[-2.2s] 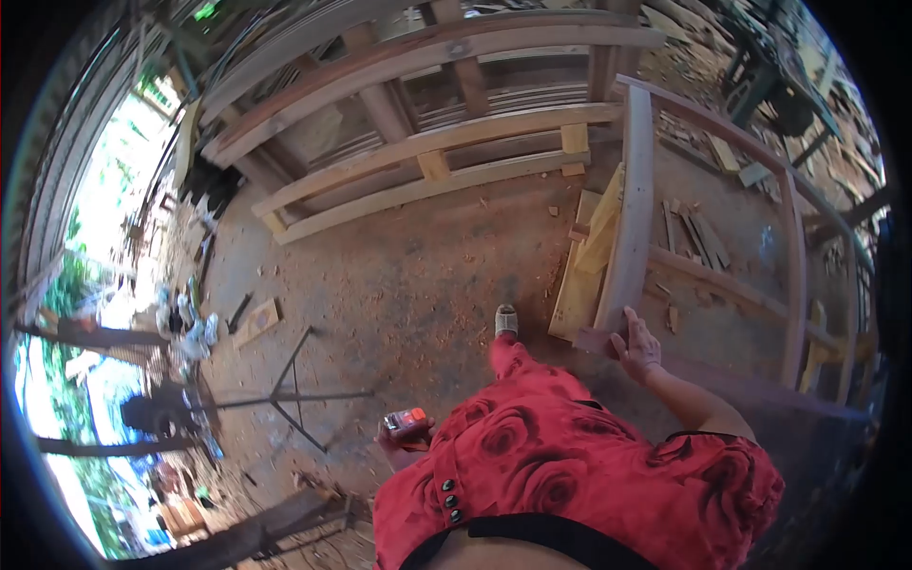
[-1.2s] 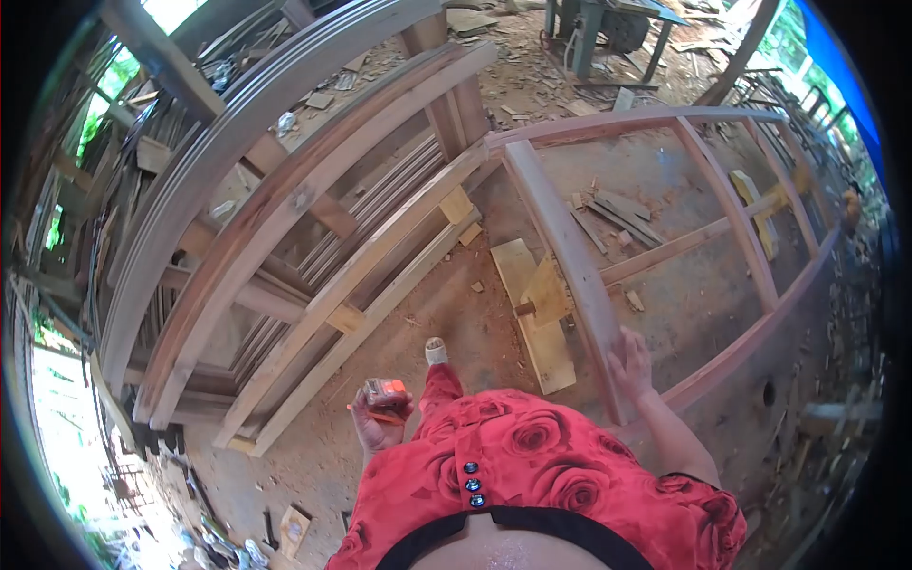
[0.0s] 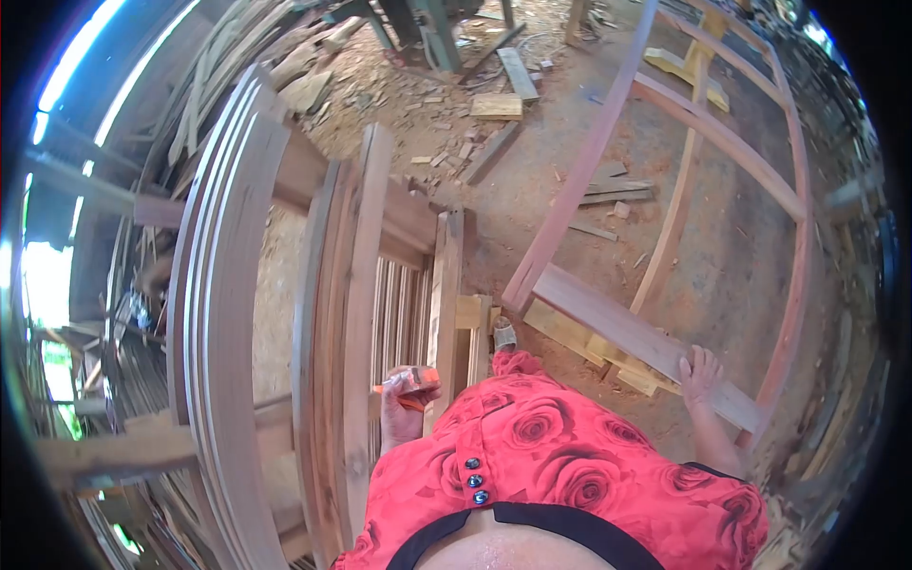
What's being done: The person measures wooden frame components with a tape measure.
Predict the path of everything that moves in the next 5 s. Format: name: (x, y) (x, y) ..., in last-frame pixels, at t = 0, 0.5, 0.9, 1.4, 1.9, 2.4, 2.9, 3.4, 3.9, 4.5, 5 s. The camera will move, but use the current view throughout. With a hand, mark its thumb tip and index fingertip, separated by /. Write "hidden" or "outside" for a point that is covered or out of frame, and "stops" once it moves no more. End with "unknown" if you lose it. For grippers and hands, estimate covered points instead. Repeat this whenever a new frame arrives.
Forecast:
orange and silver tape measure: (418, 383) (444, 252) (550, 182) (567, 121) (565, 86) (622, 67) (665, 82) (657, 73) (632, 81) (625, 49) (620, 18)
left hand: (395, 381)/(408, 369) (423, 240)/(443, 241) (546, 165)/(554, 175) (571, 108)/(571, 118) (567, 74)/(571, 85) (626, 57)/(630, 69) (667, 75)/(670, 83) (653, 75)/(664, 82) (633, 69)/(643, 78) (629, 51)/(634, 57) (624, 16)/(625, 19)
right hand: (685, 364)/(699, 348) (651, 307)/(657, 320) (661, 301)/(666, 313) (661, 284)/(671, 292) (661, 280)/(671, 292) (667, 281)/(682, 289) (683, 151)/(692, 158) (651, 80)/(653, 86) (603, 135)/(603, 134) (523, 286)/(518, 293) (510, 318)/(507, 330)

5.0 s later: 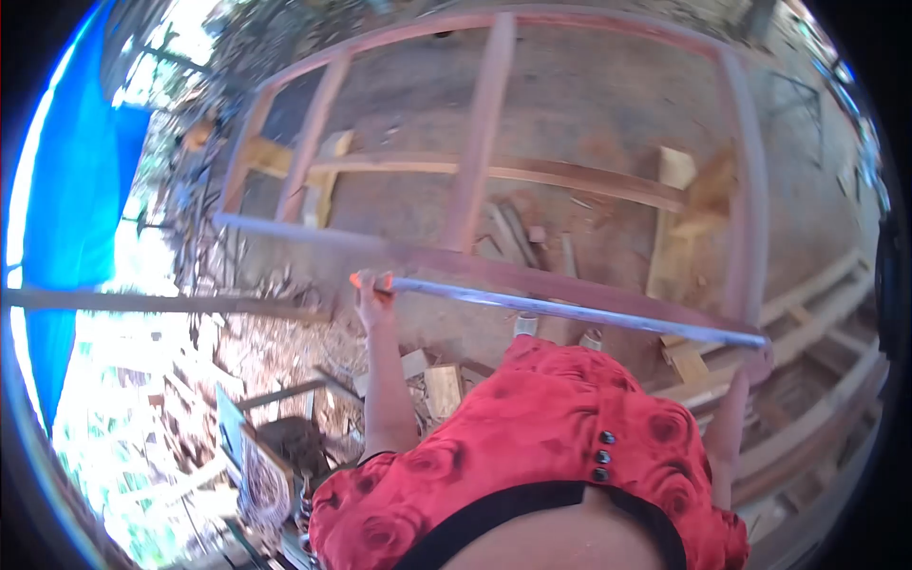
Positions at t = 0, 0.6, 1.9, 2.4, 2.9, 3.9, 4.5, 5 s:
orange and silver tape measure: (378, 284) (325, 255) (334, 238) (335, 241) (341, 254) (352, 248) (365, 246) (333, 250)
left hand: (367, 275)/(365, 273) (318, 245)/(324, 250) (332, 227)/(324, 228) (337, 229)/(332, 235) (342, 241)/(339, 250) (351, 245)/(347, 250) (351, 241)/(350, 250) (338, 238)/(333, 246)

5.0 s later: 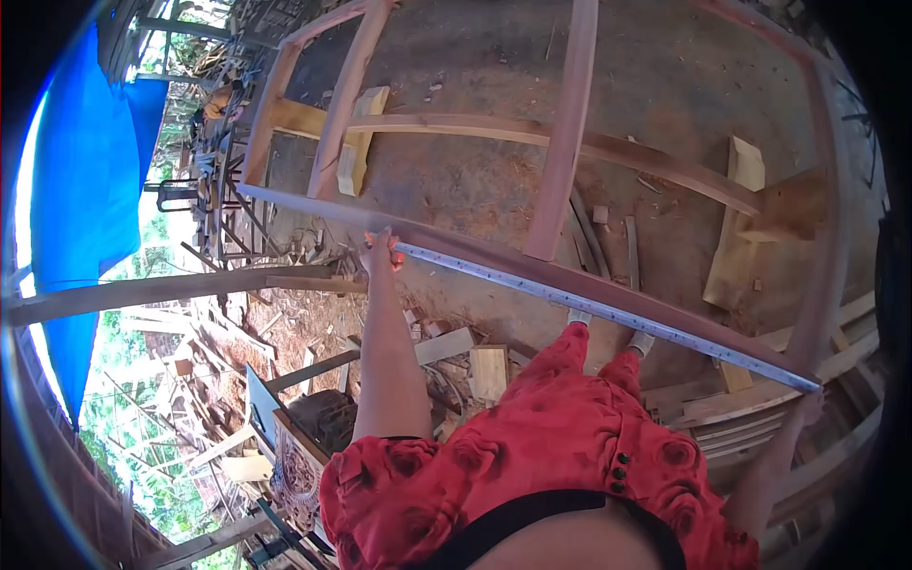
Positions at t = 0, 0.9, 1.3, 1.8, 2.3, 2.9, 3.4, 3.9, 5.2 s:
orange and silver tape measure: (386, 247) (382, 246) (377, 266) (372, 359) (434, 402) (348, 381) (300, 349) (259, 263) (204, 192)
left hand: (389, 228)/(383, 236) (386, 229)/(375, 237) (381, 245)/(373, 255) (371, 337)/(369, 343) (425, 390)/(426, 394) (345, 378)/(343, 374) (293, 346)/(295, 344) (256, 260)/(256, 259) (214, 190)/(218, 192)
right hand: (820, 386)/(827, 388) (815, 390)/(818, 390) (800, 353)/(804, 352) (730, 271)/(729, 275) (489, 366)/(503, 354) (351, 386)/(365, 373) (307, 347)/(318, 337) (264, 260)/(272, 258) (282, 172)/(286, 170)

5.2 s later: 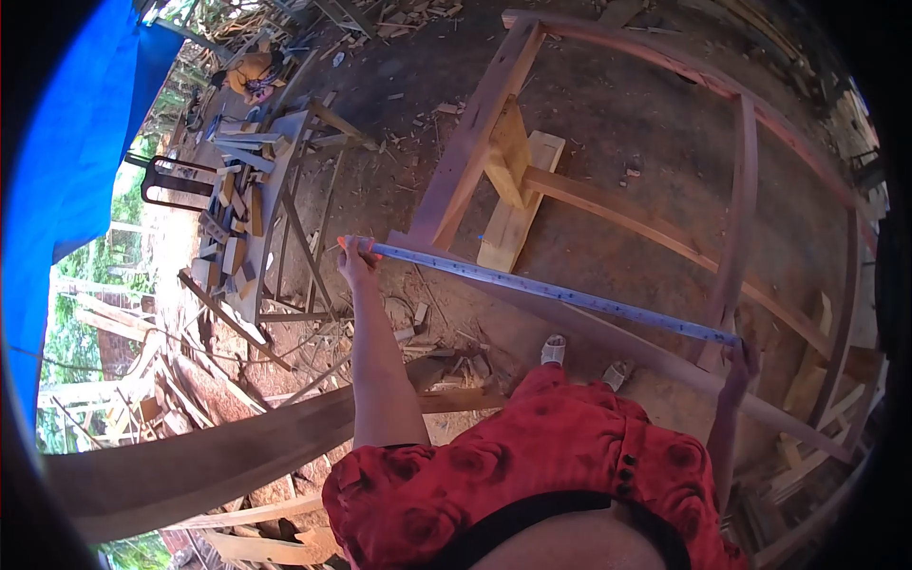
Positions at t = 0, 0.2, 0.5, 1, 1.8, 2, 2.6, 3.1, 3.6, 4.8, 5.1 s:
orange and silver tape measure: (363, 249) (368, 236) (371, 227) (414, 224) (525, 228) (515, 226) (398, 224) (400, 224) (415, 224) (402, 225) (393, 245)
left hand: (353, 236)/(357, 244) (358, 226)/(360, 235) (362, 221)/(361, 227) (368, 230)/(379, 234) (376, 220)/(375, 226) (373, 221)/(373, 226) (361, 223)/(359, 223) (370, 218)/(365, 221) (369, 219)/(364, 222) (371, 221)/(365, 225) (348, 247)/(347, 250)
right hand: (737, 346)/(737, 341) (736, 353)/(734, 350) (743, 370)/(741, 368) (769, 395)/(768, 395) (792, 424)/(789, 427) (790, 426)/(788, 431) (786, 429)/(788, 435) (792, 425)/(793, 433) (792, 428)/(792, 438) (786, 419)/(784, 421) (775, 387)/(774, 387)

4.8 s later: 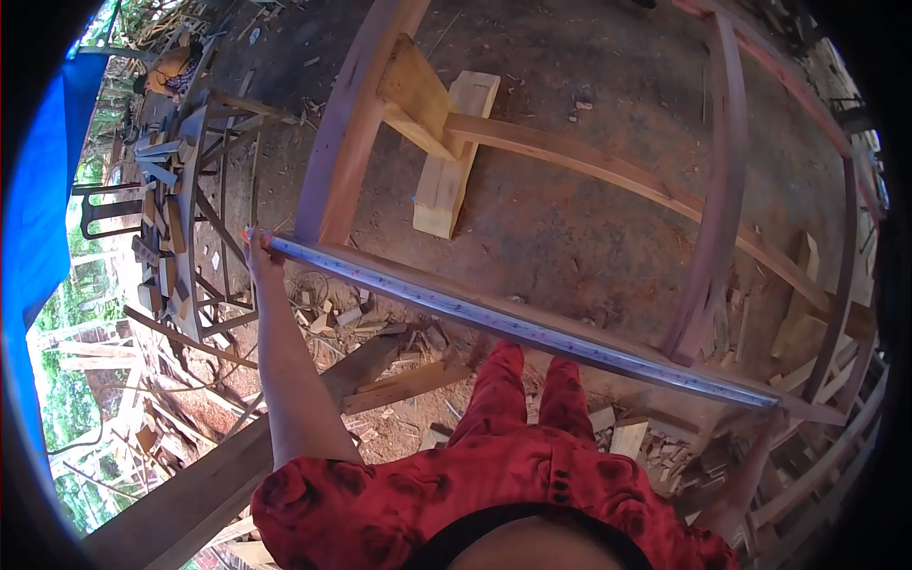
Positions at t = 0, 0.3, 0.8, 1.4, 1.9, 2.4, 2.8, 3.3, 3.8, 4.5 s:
orange and silver tape measure: (264, 242) (241, 284) (303, 401) (545, 450) (598, 434) (656, 441) (679, 449) (675, 455) (707, 500) (759, 528)
left hand: (256, 229)/(254, 232) (234, 268)/(236, 270) (285, 358)/(294, 358) (526, 427)/(500, 383) (628, 438)/(614, 393) (669, 440)/(660, 400) (700, 449)/(699, 408) (685, 459)/(689, 420) (727, 498)/(735, 476) (766, 528)/(770, 516)
right hand: (779, 401)/(777, 402) (769, 378)/(768, 377) (670, 373)/(672, 371) (601, 489)/(611, 470) outside unknown

